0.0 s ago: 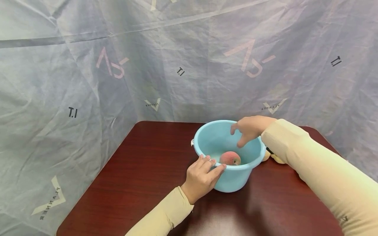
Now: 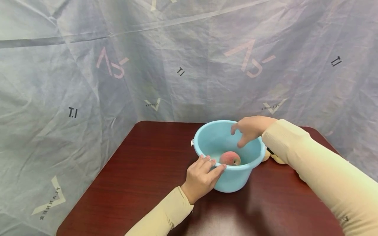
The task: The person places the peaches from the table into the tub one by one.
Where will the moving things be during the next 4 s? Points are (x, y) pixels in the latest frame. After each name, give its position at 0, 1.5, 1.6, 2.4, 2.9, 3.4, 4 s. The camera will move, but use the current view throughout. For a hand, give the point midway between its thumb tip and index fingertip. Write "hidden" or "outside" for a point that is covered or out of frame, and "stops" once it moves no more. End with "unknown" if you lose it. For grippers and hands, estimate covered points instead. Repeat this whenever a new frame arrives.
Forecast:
right hand: (235, 141) (262, 136) (265, 136) (265, 158) (262, 169) (265, 176) (279, 172)

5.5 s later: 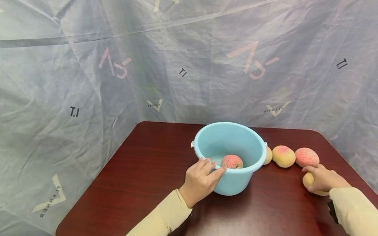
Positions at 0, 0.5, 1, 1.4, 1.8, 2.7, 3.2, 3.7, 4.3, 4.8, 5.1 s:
large yellow peach with pink blush: (316, 183) (311, 181) (306, 178) (302, 176) (301, 172) (291, 161) (285, 161) (286, 159) (291, 154) (290, 149) (291, 146)

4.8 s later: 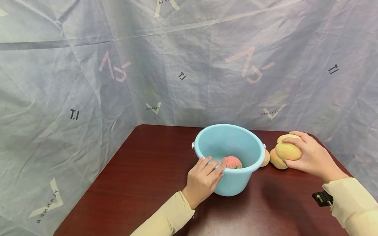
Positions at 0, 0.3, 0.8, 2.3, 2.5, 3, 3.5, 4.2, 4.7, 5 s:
large yellow peach with pink blush: (289, 148) (290, 145) (286, 142) (269, 141) (263, 140) (252, 142) (247, 140) (236, 139) (235, 142) (234, 145)
right hand: (286, 152) (287, 148) (283, 147) (264, 142) (257, 141) (247, 143) (243, 142) (231, 141) (229, 144) (228, 146)

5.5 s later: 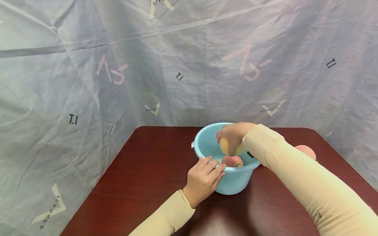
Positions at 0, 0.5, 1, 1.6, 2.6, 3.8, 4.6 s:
large yellow peach with pink blush: (231, 146) (230, 148) (227, 146) (225, 143) (214, 158) stops
right hand: (226, 150) (225, 152) (223, 150) (222, 146) (223, 145) (250, 143) (267, 147)

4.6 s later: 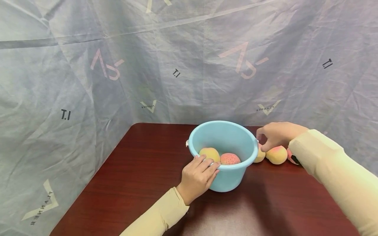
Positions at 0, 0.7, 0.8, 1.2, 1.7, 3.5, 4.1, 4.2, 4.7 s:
yellow peach with pink blush: (259, 153) (259, 153) (259, 153) (259, 153) hidden hidden (261, 181) (263, 180) (269, 172)
right hand: (262, 146) (261, 146) (259, 146) (256, 151) (253, 152) unknown

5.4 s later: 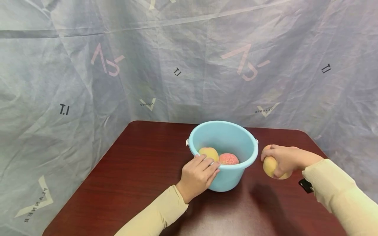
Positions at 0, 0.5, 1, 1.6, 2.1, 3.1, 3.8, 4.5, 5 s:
yellow peach with pink blush: (276, 167) (277, 167) (278, 162) (278, 158) (273, 145) (263, 137) (250, 134) (244, 138) (242, 135)
right hand: (270, 170) (271, 169) (272, 165) (272, 161) (270, 148) (259, 142) (248, 138) (242, 140) (238, 138)

